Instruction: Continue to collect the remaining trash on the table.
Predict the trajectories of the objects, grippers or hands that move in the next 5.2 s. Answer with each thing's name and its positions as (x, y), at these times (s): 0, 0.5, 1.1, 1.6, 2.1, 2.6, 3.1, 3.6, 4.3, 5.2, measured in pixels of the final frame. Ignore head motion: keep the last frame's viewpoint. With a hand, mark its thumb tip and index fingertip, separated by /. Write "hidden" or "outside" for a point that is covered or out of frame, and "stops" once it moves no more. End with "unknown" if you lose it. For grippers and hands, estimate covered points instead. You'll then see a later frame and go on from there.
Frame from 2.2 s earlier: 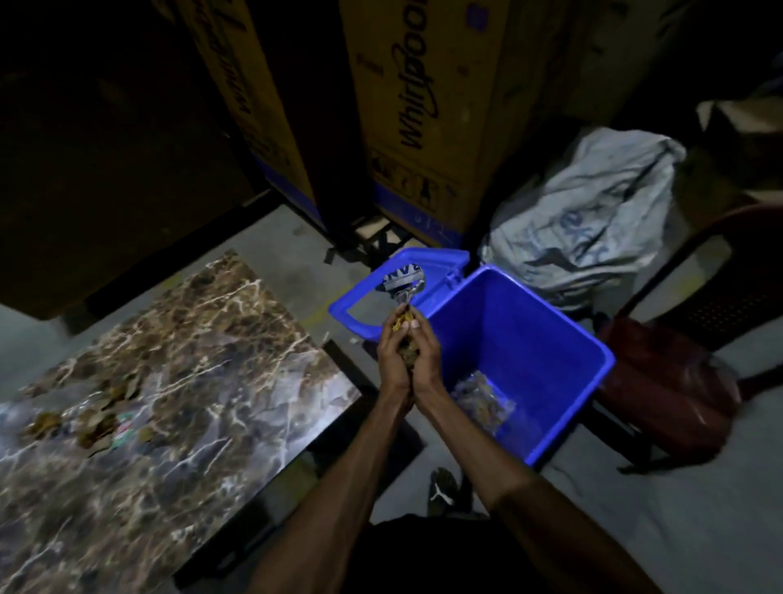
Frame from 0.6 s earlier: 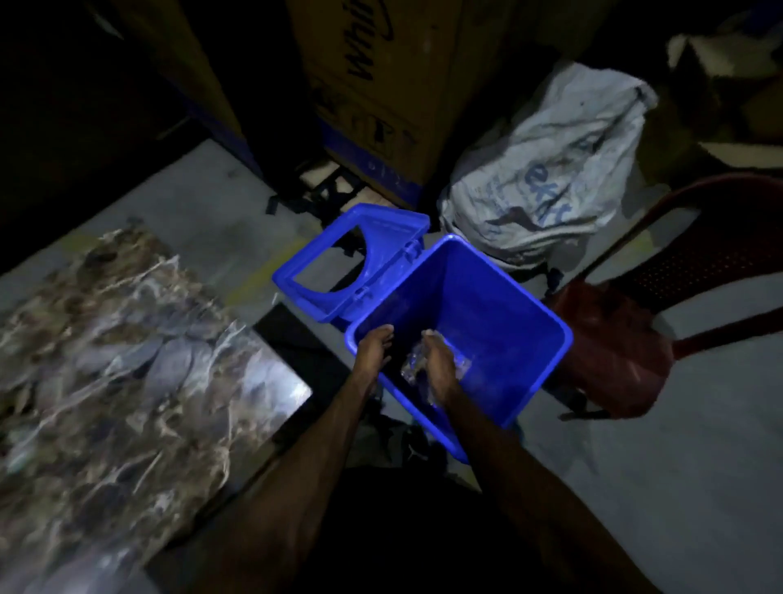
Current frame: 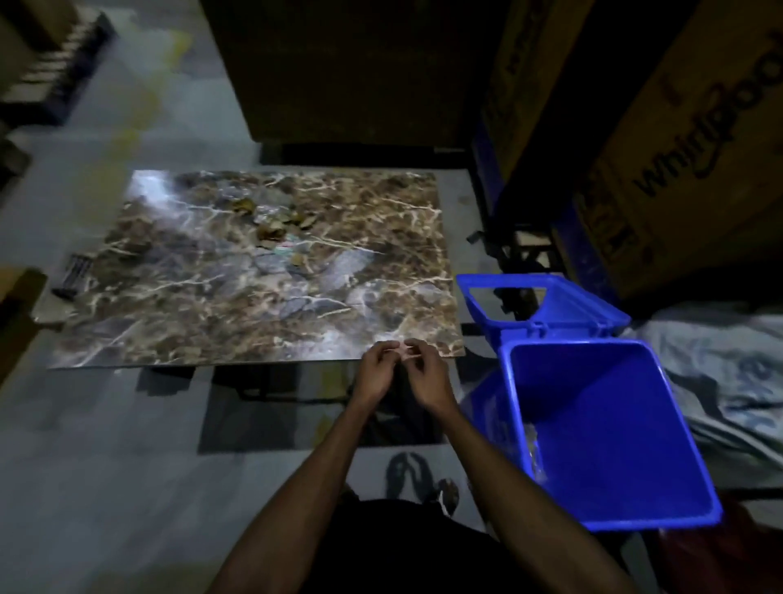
bunch of brown scraps and clear plastic: (279, 225) (279, 225) (279, 225) (279, 225) (272, 221) (274, 231) (279, 237) (262, 213) (280, 224) (553, 343)
left hand: (397, 358)/(404, 351) (261, 332)/(261, 321) (253, 276)/(254, 272) (251, 230)/(245, 227) (249, 211)/(244, 205) (252, 220)/(251, 216) (269, 221)/(272, 216) (251, 205)/(251, 195) (281, 232)/(277, 212) (553, 363)/(548, 339)
right hand: (408, 357)/(405, 347) (283, 340)/(290, 329) (288, 273)/(293, 273) (291, 220)/(292, 216) (291, 206)/(294, 203) (285, 210)/(285, 207) (284, 223)/(288, 218) (263, 196)/(264, 186) (276, 218)/(284, 207) (551, 359)/(562, 348)

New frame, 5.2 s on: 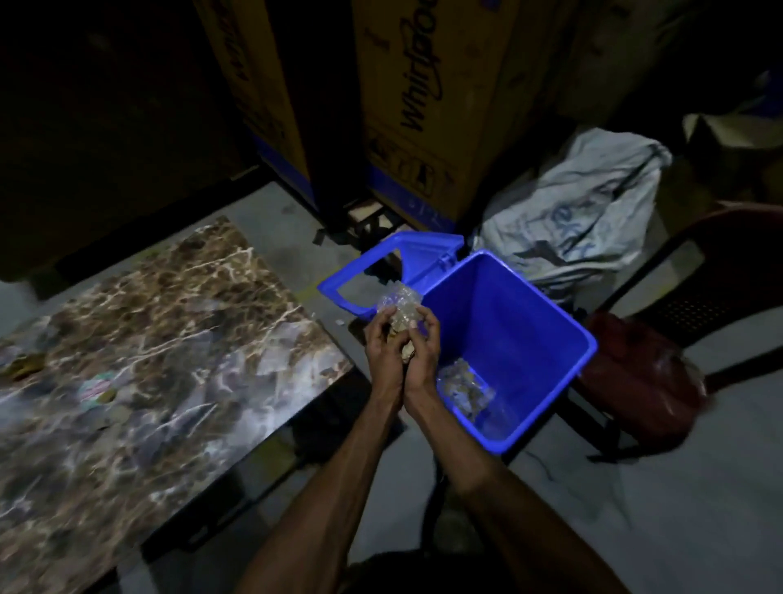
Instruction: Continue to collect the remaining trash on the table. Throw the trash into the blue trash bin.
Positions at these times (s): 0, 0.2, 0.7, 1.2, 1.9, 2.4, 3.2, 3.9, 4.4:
bunch of brown scraps and clear plastic: (403, 316) (461, 312) (492, 346) (489, 354) hidden hidden hidden hidden hidden
left hand: (412, 334)/(398, 314) (471, 332)/(457, 317) (484, 330)/(492, 328) (464, 339)/(463, 335) (307, 443)/(304, 431) (160, 503)/(156, 492) (104, 465)/(96, 459) (51, 419)/(58, 409) outside
right hand: (407, 333)/(410, 318) (467, 328)/(471, 313) (504, 322)/(488, 329) (506, 327)/(495, 332) (326, 448)/(320, 432) (180, 480)/(178, 466) (155, 437)/(157, 424) (96, 394)/(93, 383) (49, 362)/(46, 344)

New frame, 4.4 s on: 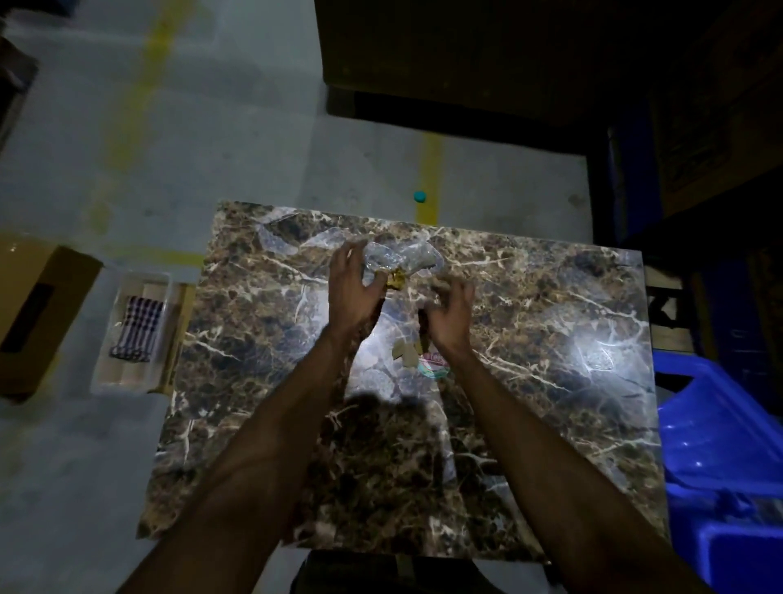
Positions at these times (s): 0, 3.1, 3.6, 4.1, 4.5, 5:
clear wrapper with yellow scraps: (398, 267) hidden outside outside hidden hidden

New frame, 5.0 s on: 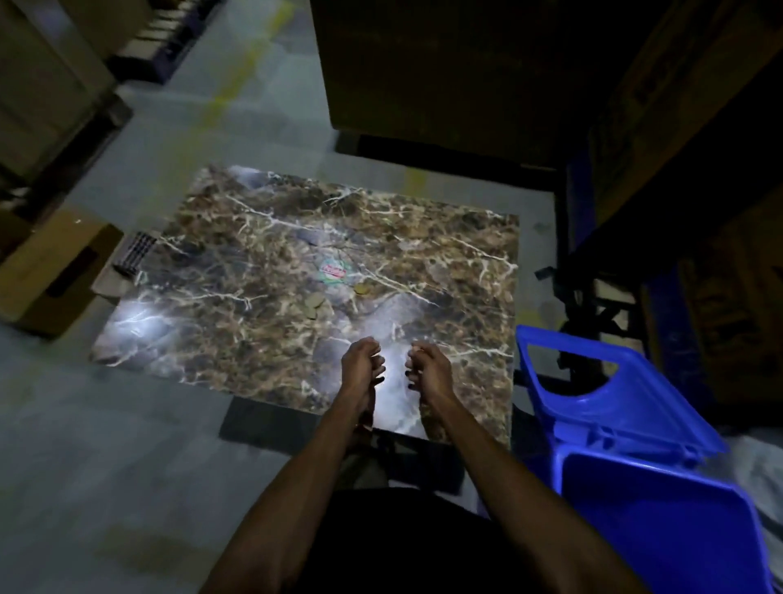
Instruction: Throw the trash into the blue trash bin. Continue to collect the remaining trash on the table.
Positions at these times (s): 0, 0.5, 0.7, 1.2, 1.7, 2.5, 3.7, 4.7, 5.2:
tan cardboard scraps: (316, 303) (314, 295) (316, 295) (314, 304) (355, 373) (457, 562) hidden hidden hidden
small yellow-brown scrap: (361, 289) (352, 279) (348, 285) (369, 326) (394, 376) (462, 571) hidden hidden hidden
left hand: (378, 346)/(379, 354) (313, 319)/(310, 291) (306, 313)/(317, 293) (309, 314)/(316, 312) (359, 383)/(366, 378) (445, 532)/(471, 549) outside outside outside
right hand: (411, 358)/(408, 351) (358, 297)/(359, 284) (351, 297)/(351, 284) (370, 323)/(364, 314) (396, 370)/(393, 373) (482, 555)/(480, 536) outside outside outside

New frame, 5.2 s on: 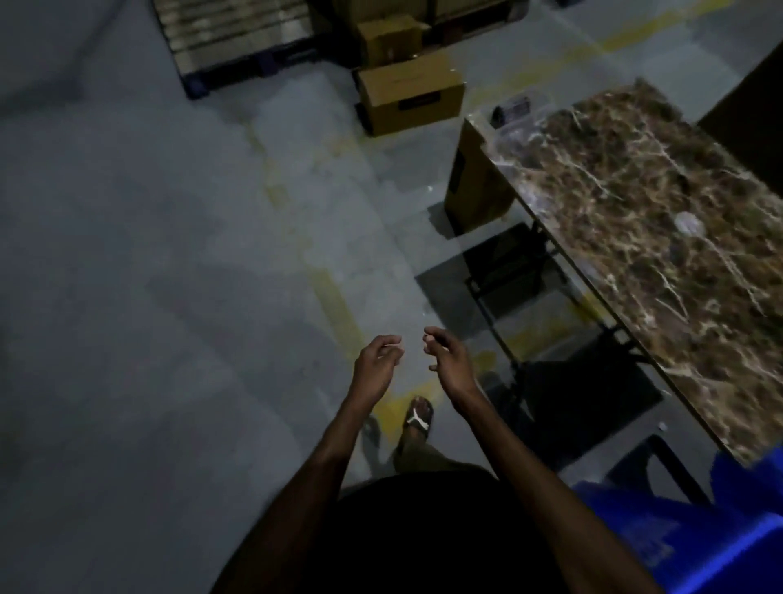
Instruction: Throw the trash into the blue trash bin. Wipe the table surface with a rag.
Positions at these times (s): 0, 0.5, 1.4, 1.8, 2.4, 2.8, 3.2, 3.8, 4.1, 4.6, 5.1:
purple checkered rag: (511, 111) (511, 111) (511, 111) (511, 111) (521, 107) (529, 89) (536, 40) (525, 52) (550, 71) (595, 59) (631, 98)
left hand: (400, 351)/(403, 345) (376, 223)/(378, 222) (443, 76)/(446, 78) (491, 69)/(494, 72) (499, 118)/(516, 115) (522, 94)/(526, 96) (524, 45)/(534, 41) (511, 44)/(521, 44) (538, 44)/(545, 49) (635, 20)/(627, 40) (634, 81)/(639, 90)
right hand: (429, 339)/(423, 333) (395, 225)/(393, 221) (459, 81)/(462, 82) (498, 78)/(504, 83) (506, 95)/(507, 98) (506, 101)/(509, 105) (525, 62)/(529, 64) (528, 68)/(533, 67) (548, 102)/(560, 113) (604, 70)/(623, 70) (653, 105)/(658, 112)

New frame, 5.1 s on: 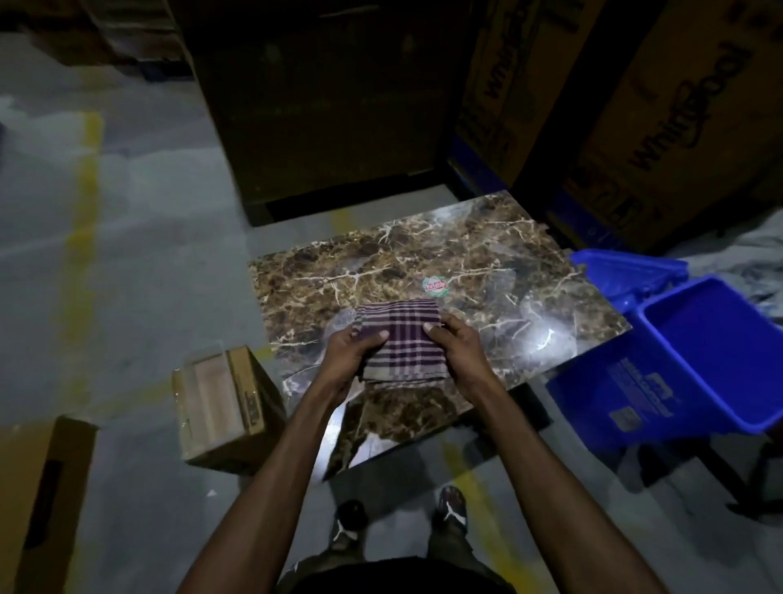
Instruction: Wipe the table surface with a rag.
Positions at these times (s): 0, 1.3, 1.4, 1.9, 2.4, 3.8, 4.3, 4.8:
purple checkered rag: (401, 340) (416, 350) (412, 366) (334, 387) (322, 416) (346, 409) (353, 418) (350, 431)
left hand: (389, 336)/(388, 327) (399, 364)/(393, 354) (386, 370)/(384, 361) (318, 396)/(302, 377) (308, 440)/(301, 412) (315, 445)/(308, 420) (307, 449)/(304, 425) (320, 456)/(316, 441)
right hand: (425, 328)/(422, 320) (446, 331)/(434, 329) (434, 335)/(424, 335) (361, 373)/(359, 364) (343, 412)/(344, 396) (332, 434)/(327, 404) (342, 442)/(337, 410) (338, 452)/(333, 420)

